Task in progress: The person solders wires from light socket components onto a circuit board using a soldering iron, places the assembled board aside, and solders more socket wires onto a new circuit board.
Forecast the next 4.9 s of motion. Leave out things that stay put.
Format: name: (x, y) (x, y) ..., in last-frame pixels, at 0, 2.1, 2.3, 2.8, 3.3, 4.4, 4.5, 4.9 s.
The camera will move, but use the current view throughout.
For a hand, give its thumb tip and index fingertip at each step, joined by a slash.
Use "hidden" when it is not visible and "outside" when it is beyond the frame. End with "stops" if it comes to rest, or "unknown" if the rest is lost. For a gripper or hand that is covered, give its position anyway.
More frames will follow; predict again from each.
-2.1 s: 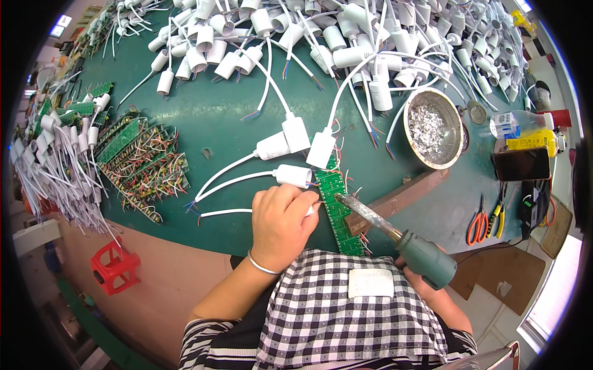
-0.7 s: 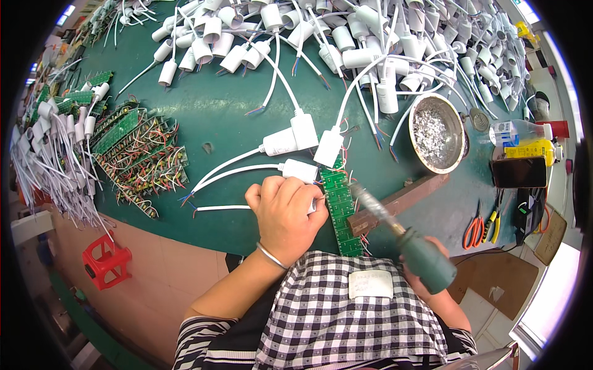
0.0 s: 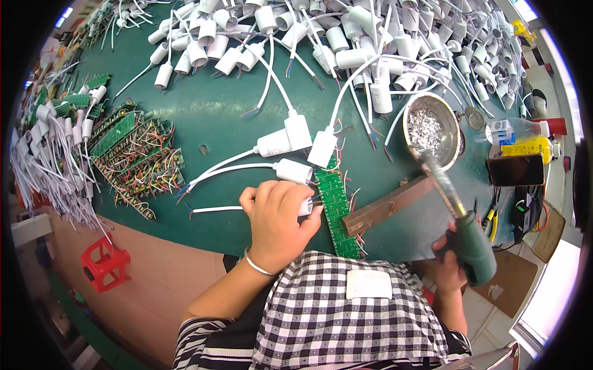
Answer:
green-handled soldering iron: (465, 227) (415, 240) (478, 225) (480, 212) (480, 212) (482, 214) (477, 222) (449, 230)
white light socket with cable: (304, 207) (307, 205) (307, 205) (303, 203) (305, 166) (321, 184) stops
white light socket with cable: (228, 61) (228, 61) (228, 61) (228, 61) (228, 61) (80, 48) hidden (331, 226)
left hand: (312, 206)/(309, 200) (312, 202)/(313, 201) (313, 202)/(314, 202) (309, 207)/(309, 196) (315, 189)/(334, 181) (55, 58)/(63, 46) unknown
right hand: (448, 251)/(453, 221) (403, 264)/(409, 246) (458, 252)/(464, 221) (460, 236)/(468, 213) (466, 234)/(470, 214) (467, 238)/(469, 216) (459, 248)/(458, 224) (430, 257)/(440, 233)

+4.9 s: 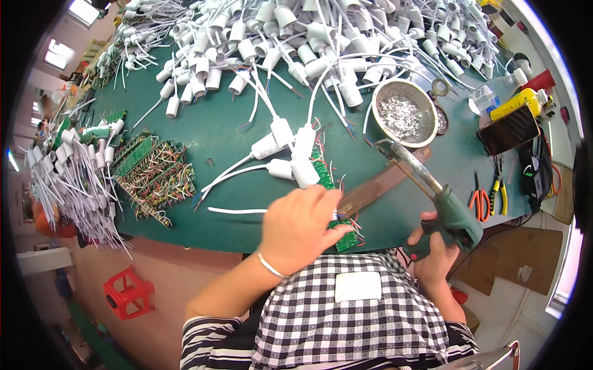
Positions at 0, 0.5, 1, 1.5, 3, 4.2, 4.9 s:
green-handled soldering iron: (447, 203) (458, 207) (413, 232) (430, 217) (365, 195) (401, 244) (390, 247)
brown flat bar: (382, 182) (376, 159) stops
green circuit board strip: (327, 185) (327, 185) (327, 185) (327, 185) (324, 199) stops
white light socket with cable: (324, 215) (318, 171) (291, 206) (302, 220) (311, 238) (297, 205) (299, 200)
left hand: (342, 225)/(339, 197) (323, 182)/(330, 162) (300, 205)/(296, 199) (314, 218)/(313, 214) (327, 243)/(325, 233) (303, 204)/(301, 202) (306, 201)/(303, 202)
right hand: (433, 235)/(438, 209) (444, 235)/(451, 211) (406, 258)/(401, 236) (413, 251)/(404, 227) (341, 236)/(342, 227) (386, 268)/(386, 258) (382, 265)/(385, 254)

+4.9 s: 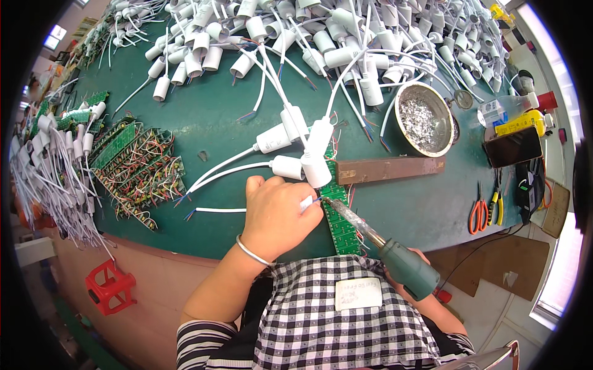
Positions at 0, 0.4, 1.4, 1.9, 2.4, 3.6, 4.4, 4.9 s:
green-handled soldering iron: (393, 253) (393, 253) (407, 243) (407, 246) (394, 254) (508, 195) (495, 202) (448, 232)
left hand: (314, 206)/(310, 207) (314, 205)/(309, 205) (315, 210)/(308, 205) (314, 211)/(312, 206) (312, 208)/(310, 204) (294, 207)/(299, 190) outside (310, 232)/(309, 225)
right hand: (384, 271)/(388, 260) (387, 269)/(389, 258) (390, 267)/(390, 255) (390, 270)/(391, 257) (387, 271)/(388, 261) (484, 217)/(485, 207) (469, 226)/(479, 205) (432, 258)/(437, 232)

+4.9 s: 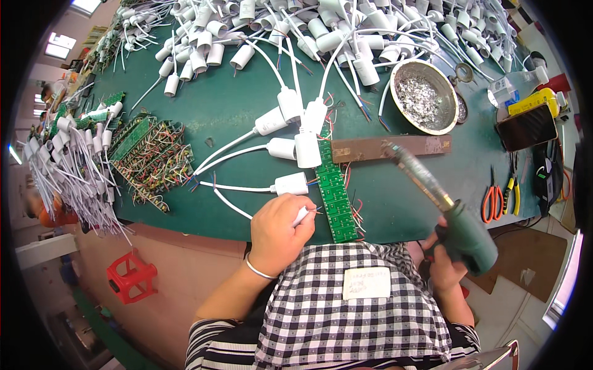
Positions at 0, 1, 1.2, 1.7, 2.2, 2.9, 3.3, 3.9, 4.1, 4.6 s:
green-handled soldering iron: (457, 218) (404, 240) (399, 239) (477, 233) (452, 232) (408, 246) (402, 245) (440, 240) (444, 233) (455, 221)
white light socket with cable: (299, 216) (303, 203) (302, 203) (304, 202) (303, 204) (302, 203) (303, 204) (303, 204) (301, 202) (294, 196)
left hand: (309, 214)/(308, 206) (308, 201)/(310, 195) (310, 200)/(312, 194) (312, 200)/(314, 195) (312, 204)/(312, 196) (309, 201)/(312, 199) (310, 201)/(313, 198) (311, 200)/(313, 197) (312, 202)/(312, 198) (190, 62)/(194, 43)
right hand: (440, 246)/(444, 218) (395, 262)/(392, 250) (391, 261)/(392, 248) (447, 245)/(460, 223) (431, 250)/(432, 227) (397, 268)/(396, 253) (394, 265)/(396, 252) (418, 259)/(418, 233) (418, 255)/(423, 227) (430, 246)/(437, 216)

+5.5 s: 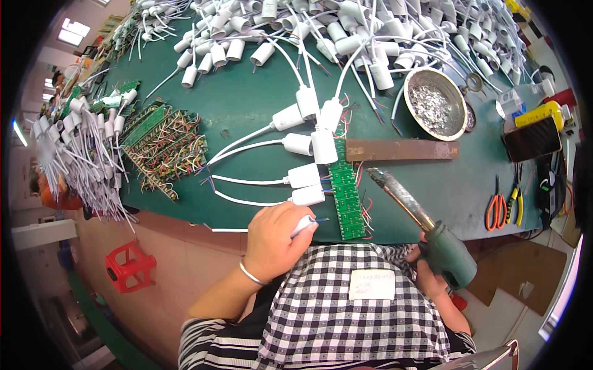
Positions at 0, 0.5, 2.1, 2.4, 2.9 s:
green-handled soldering iron: (438, 237) (424, 253) (421, 255) (420, 252) (415, 255)
white light socket with cable: (301, 225) (312, 214) (318, 215) stops
left hand: (313, 229)/(310, 218) (317, 212)/(316, 208) (324, 210)/(321, 209) stops
right hand: (418, 260)/(425, 231) (409, 272)/(410, 260) (407, 271)/(408, 255) (407, 273)/(408, 256) (406, 272)/(405, 259)

